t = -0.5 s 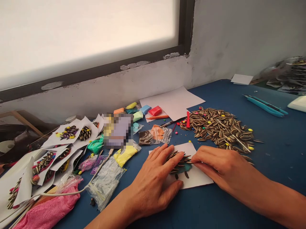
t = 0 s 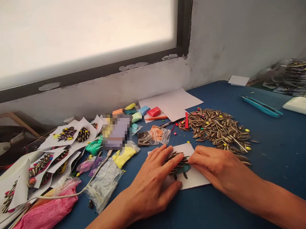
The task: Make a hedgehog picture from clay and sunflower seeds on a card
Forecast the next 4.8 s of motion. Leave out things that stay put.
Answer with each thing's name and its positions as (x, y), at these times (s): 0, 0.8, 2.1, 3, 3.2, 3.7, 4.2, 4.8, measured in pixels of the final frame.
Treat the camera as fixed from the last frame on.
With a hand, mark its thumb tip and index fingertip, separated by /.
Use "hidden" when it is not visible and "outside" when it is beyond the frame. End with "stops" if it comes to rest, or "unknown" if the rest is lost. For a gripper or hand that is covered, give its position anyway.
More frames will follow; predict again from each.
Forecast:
striped sunflower seed: hidden hidden hidden (189, 164) (187, 165) (185, 166) (182, 166) hidden
left hand: (177, 184)/(184, 156) (178, 185)/(180, 152) (177, 185)/(180, 152) (178, 184)/(178, 151) (178, 184)/(178, 151) (178, 183)/(180, 153) stops
right hand: (194, 161)/(188, 168) (212, 134)/(210, 138) (209, 134)/(201, 132) (195, 164)/(198, 173) (196, 164)/(191, 170) (193, 164)/(187, 171) (190, 163)/(188, 172) (191, 163)/(185, 167)

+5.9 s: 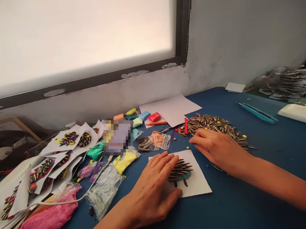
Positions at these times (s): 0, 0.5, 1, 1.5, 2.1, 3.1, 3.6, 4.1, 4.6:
striped sunflower seed: hidden hidden hidden hidden (194, 145) (198, 156) (181, 174) (179, 173) hidden
right hand: (196, 143)/(192, 147) (189, 140)/(192, 146) (197, 136)/(195, 140) (198, 137)/(197, 143) (197, 141)/(195, 144) (201, 154)/(198, 160) (190, 172)/(187, 183) stops

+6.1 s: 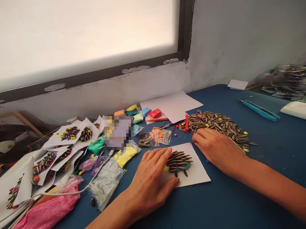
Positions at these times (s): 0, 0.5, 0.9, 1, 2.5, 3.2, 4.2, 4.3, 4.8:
striped sunflower seed: hidden hidden (190, 158) (187, 156) (185, 167) hidden hidden hidden hidden
striped sunflower seed: hidden hidden hidden hidden hidden (202, 144) (203, 146) (202, 145) (200, 154)
right hand: (197, 141)/(196, 147) (202, 138)/(195, 140) (198, 156)/(193, 164) (199, 158)/(192, 166) (191, 163)/(193, 176) (207, 138)/(205, 142) (203, 143)/(200, 146) (202, 144)/(200, 148) (201, 150)/(199, 158)

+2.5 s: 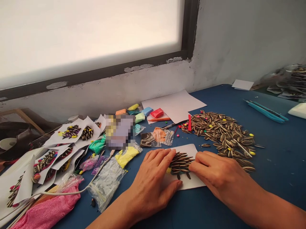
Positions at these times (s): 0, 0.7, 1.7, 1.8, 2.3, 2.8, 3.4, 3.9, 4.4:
striped sunflower seed: hidden (205, 146) (208, 148) (207, 147) (204, 156) (197, 167) (194, 167) hidden hidden
right hand: (195, 165)/(196, 179) (211, 140)/(209, 144) (207, 145)/(203, 147) (206, 146)/(204, 150) (206, 152)/(203, 160) (201, 163)/(201, 172) (197, 163)/(196, 172) (197, 164)/(198, 175) (203, 154)/(204, 162)

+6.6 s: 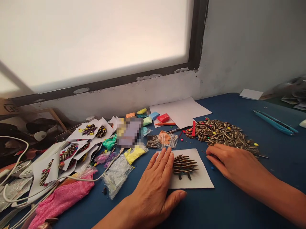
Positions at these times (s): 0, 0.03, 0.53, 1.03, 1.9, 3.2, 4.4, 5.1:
small plastic bag of orange clay: (167, 139) (167, 139) (167, 139) (167, 139) (167, 139) (164, 131) (184, 179) (185, 183)
left hand: (185, 193)/(175, 154) (184, 192)/(174, 154) (169, 180)/(168, 153) (155, 172)/(163, 149) (150, 151)/(158, 144) (173, 131)/(168, 141) (189, 178)/(184, 186) (190, 189)/(184, 185)
right hand: (208, 154)/(209, 160) (209, 154)/(210, 160) (212, 152)/(210, 158) (215, 145)/(219, 154) (206, 152)/(203, 154) (206, 151)/(203, 154) (184, 170)/(182, 178) (189, 176)/(189, 182)

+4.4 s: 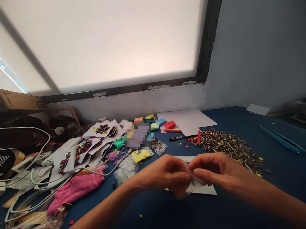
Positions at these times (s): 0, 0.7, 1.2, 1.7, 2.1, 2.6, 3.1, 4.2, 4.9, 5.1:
small plastic bag of orange clay: (189, 179) (190, 184) (188, 174) (190, 175) (187, 169) (198, 161) (196, 161) (193, 159) (189, 166) (187, 165)
left hand: (193, 180)/(188, 187) (194, 190)/(189, 187) (195, 190)/(185, 177) (195, 192)/(187, 183) (194, 175)/(187, 163) (208, 177)/(192, 172) (193, 165)/(190, 186) (197, 172)/(194, 154) (190, 160)/(186, 173) (195, 177)/(188, 169)
right hand: (189, 171)/(187, 179) (193, 178)/(193, 185) (194, 170)/(199, 176) (196, 179)/(201, 185) (195, 170)/(202, 185) (196, 171)/(199, 184) (199, 164)/(209, 182) (198, 158)/(194, 161) (193, 169)/(184, 164) (194, 168)/(186, 161)

